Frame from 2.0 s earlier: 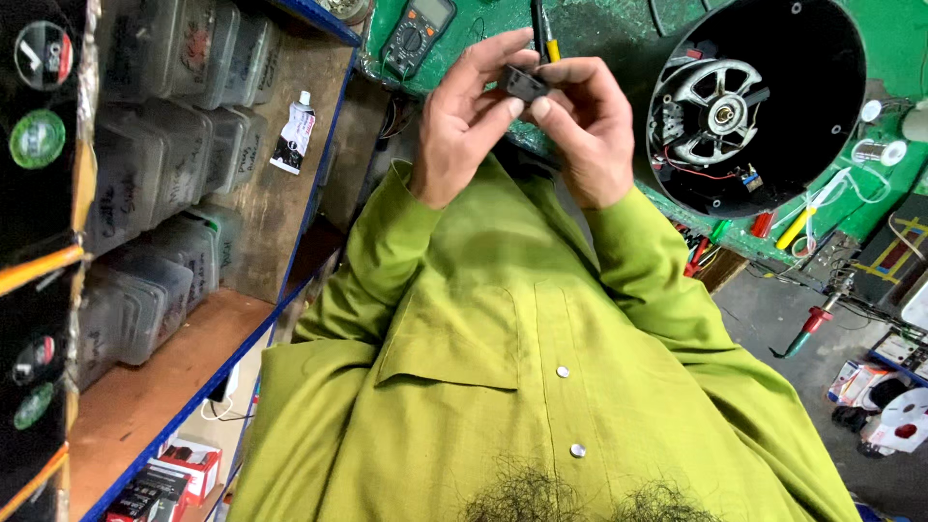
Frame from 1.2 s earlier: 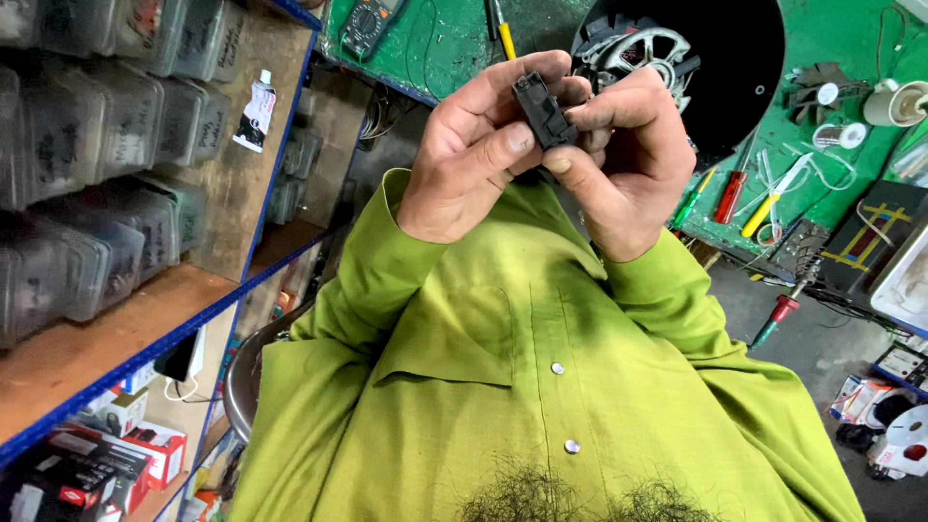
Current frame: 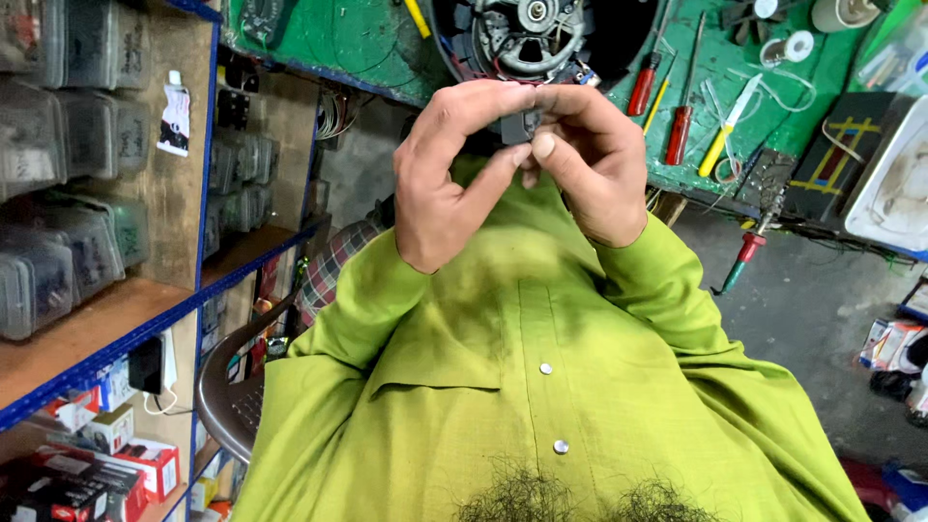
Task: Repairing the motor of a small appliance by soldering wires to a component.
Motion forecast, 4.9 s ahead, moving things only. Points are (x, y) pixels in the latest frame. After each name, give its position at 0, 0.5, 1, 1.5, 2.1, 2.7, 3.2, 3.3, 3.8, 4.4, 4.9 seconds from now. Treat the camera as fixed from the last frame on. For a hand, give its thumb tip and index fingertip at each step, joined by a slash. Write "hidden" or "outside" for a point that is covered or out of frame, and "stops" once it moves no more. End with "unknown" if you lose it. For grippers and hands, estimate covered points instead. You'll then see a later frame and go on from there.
small black plastic switch: (518, 126) (550, 141) (564, 139) (622, 106) (609, 94) (618, 90) (618, 79) (618, 74) (613, 53) stops
thin metal hand file: hidden hidden hidden hidden hidden hidden hidden hidden hidden (645, 200) (630, 106)
wooden tool drawer: (664, 207) (664, 207) (664, 207) (619, 222) (634, 216) stops
left hand: (519, 141)/(521, 93) (556, 149)/(567, 112) (574, 156)/(580, 113) (628, 123)/(629, 88) (617, 109)/(623, 69) (629, 102)/(634, 66) (621, 89)/(637, 48) (618, 86)/(637, 49) (608, 70)/(640, 34) (603, 67)/(621, 44) (606, 61)/(624, 41)
right hand: (534, 137)/(530, 101) (561, 149)/(557, 112) (599, 205)/(594, 187) (603, 249)/(605, 241) (599, 244)/(613, 209) (577, 215)/(574, 204) (570, 171)/(582, 180) (572, 172)/(584, 184) (604, 198)/(604, 202) (636, 223)/(636, 216) (615, 138)/(641, 94)

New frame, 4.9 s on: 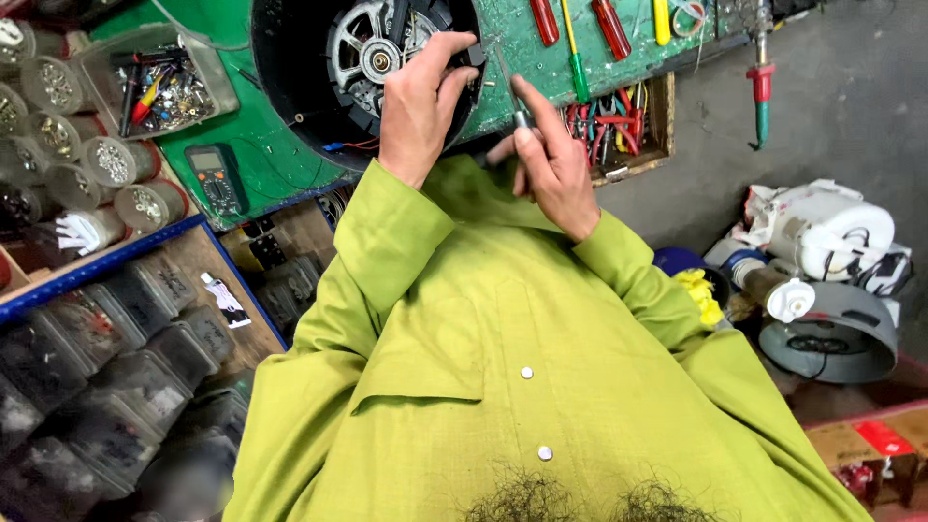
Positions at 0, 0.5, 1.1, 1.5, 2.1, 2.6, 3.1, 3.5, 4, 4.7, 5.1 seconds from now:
small black plastic switch: (468, 55) (472, 56) (474, 56) (476, 52) (475, 59) (474, 59) (479, 62) (481, 56) (476, 66) (477, 54) (449, 66)
thin metal hand file: (513, 99) (508, 104) (506, 93) (504, 77) (503, 78) (505, 89) (497, 63) (515, 88) (500, 82) (562, 104) (619, 152)
left hand: (472, 69)/(473, 45) (476, 71)/(474, 48) (478, 70)/(472, 47) (481, 67)/(473, 43) (483, 75)/(473, 45) (478, 62)/(469, 35) (488, 82)/(483, 55) (487, 71)/(481, 42) (486, 79)/(480, 52) (484, 73)/(478, 47) (457, 81)/(445, 51)
right hand: (519, 135)/(516, 80) (503, 134)/(513, 85) (517, 128)/(516, 88) (520, 114)/(517, 73) (519, 121)/(516, 76) (517, 114)/(514, 70) (514, 118)/(503, 78) (524, 122)/(515, 82) (517, 119)/(506, 81) (556, 137)/(560, 94) (605, 157)/(613, 142)

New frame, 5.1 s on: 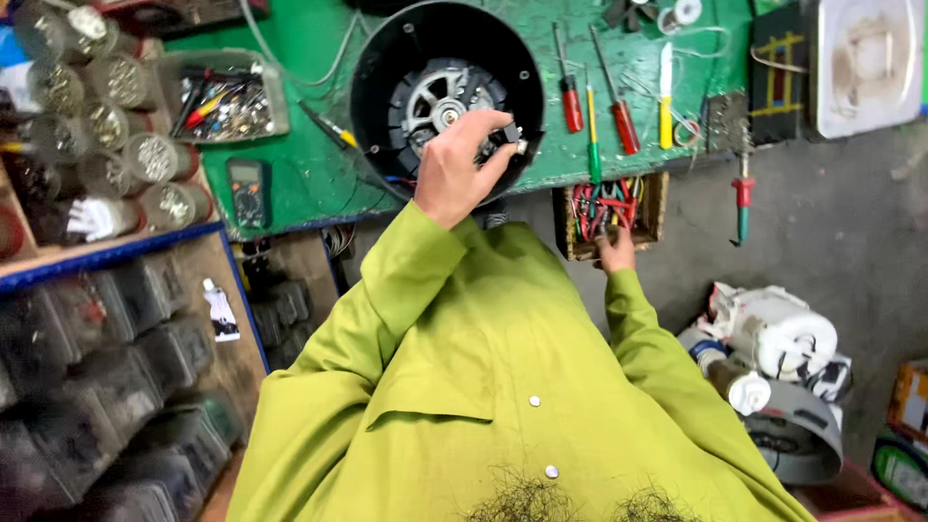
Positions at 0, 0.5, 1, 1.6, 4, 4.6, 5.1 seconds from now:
small black plastic switch: (509, 135) (490, 188) (536, 180) (559, 154) hidden hidden hidden
grey power cord with wire ends: (290, 75) (290, 75) hidden hidden outside outside outside
left hand: (512, 147)/(509, 122) (503, 192)/(482, 186) (519, 224)/(502, 202) (441, 214)/(432, 194) outside outside outside
right hand: (598, 234)/(606, 223) (544, 207)/(547, 179) (537, 194)/(542, 164) (552, 160)/(554, 141) outside outside outside

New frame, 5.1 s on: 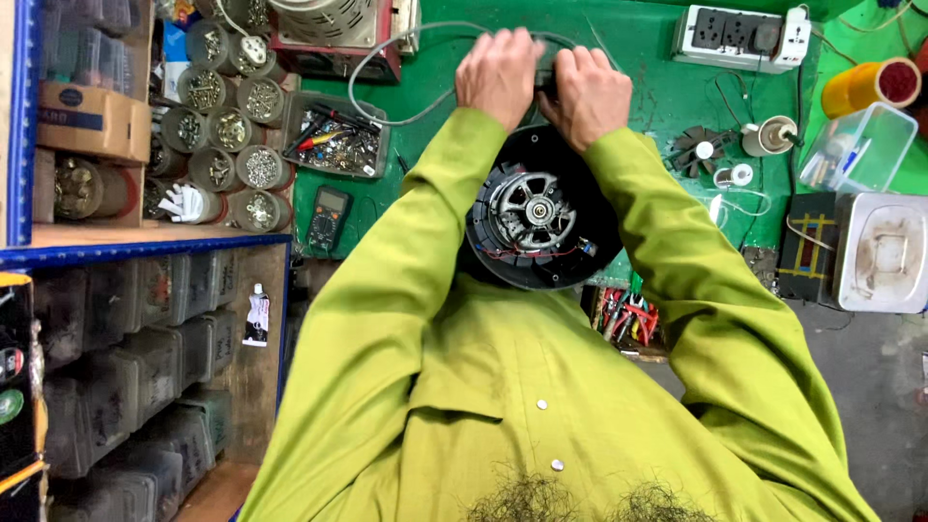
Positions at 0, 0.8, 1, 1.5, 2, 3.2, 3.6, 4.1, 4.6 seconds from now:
round black vented cover: (547, 73) (589, 35) (607, 39) (622, 64) (579, 84) hidden hidden hidden hidden
grey power cord with wire ends: (399, 36) (383, 83) (381, 137) (416, 149) (445, 203) (380, 211) (447, 251) (499, 261) (473, 266)
left hand: (542, 49)/(526, 55) (377, 104)/(387, 75) (388, 158)/(392, 136) (423, 183)/(420, 151) (447, 217)/(459, 191) (474, 283)/(486, 284) (507, 308)/(522, 313) (536, 298)/(552, 282) (558, 289)/(558, 280)
right hand: (538, 94)/(563, 73) (599, 69)/(642, 46) (617, 71)/(654, 48) (636, 120)/(631, 117) (519, 122)/(508, 86) (489, 305)/(495, 288) (597, 363)/(599, 358) (623, 318)/(635, 309) (629, 312)/(634, 311)

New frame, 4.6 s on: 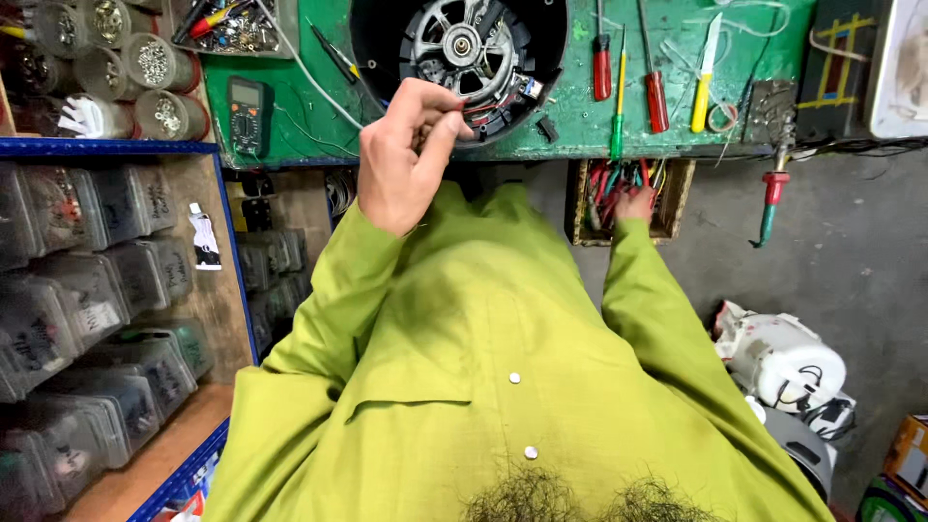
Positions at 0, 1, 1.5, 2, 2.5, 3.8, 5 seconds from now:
grey power cord with wire ends: (322, 91) (315, 99) (323, 99) (320, 97) (321, 96) (279, 97) (281, 103)
red-handled wire cutters: hidden (529, 216) (551, 246) (519, 226) (521, 221) (511, 212) (478, 208)
left hand: (450, 115)/(451, 105) (512, 190)/(514, 188) (506, 206)/(508, 202) (506, 205)/(511, 202) (508, 205)/(510, 199) (441, 168)/(456, 158) (453, 192)/(461, 184)
right hand: (623, 193)/(630, 192) (515, 208)/(533, 184) (538, 229)/(544, 219) (513, 213)/(525, 188) (514, 218)/(518, 206) (505, 198)/(508, 162) (470, 203)/(470, 185)

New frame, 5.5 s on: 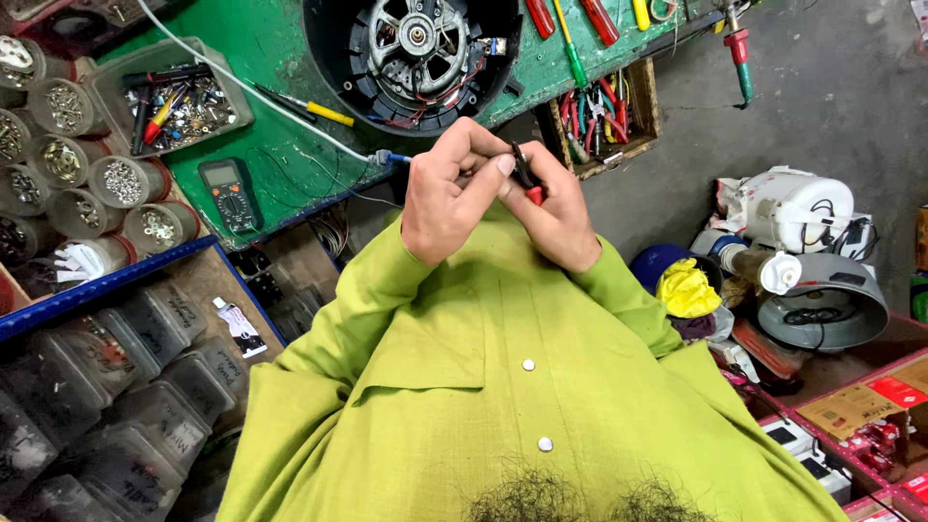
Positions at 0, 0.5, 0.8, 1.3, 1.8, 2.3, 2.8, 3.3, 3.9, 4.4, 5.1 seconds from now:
grey power cord with wire ends: (319, 133) (321, 124) (262, 169) (281, 149) (275, 154) (281, 153) (293, 145) (282, 148) (280, 147) (283, 133) (313, 95)
red-handled wire cutters: (528, 177) (532, 180) (885, 135) (533, 174) (494, 169) (495, 174) (572, 192) (529, 172) (495, 165) (562, 142) hidden
left hand: (500, 160)/(508, 153) (502, 159)/(511, 147) (399, 167)/(398, 178) (456, 149)/(458, 138) (458, 153)/(471, 154) (465, 158)/(473, 154) (458, 180)/(468, 173) (447, 149)/(457, 131) (455, 150)/(464, 134) (443, 143)/(451, 125) (417, 152)/(410, 158)
right hand: (505, 181)/(502, 169) (502, 191)/(502, 173) (883, 121)/(861, 107) (508, 160)/(503, 131) (480, 160)/(460, 122) (494, 170)/(462, 138) (591, 166)/(588, 141) (527, 162)/(495, 125) (493, 164)/(455, 133) (565, 157)/(551, 122) (543, 103)/(551, 79)

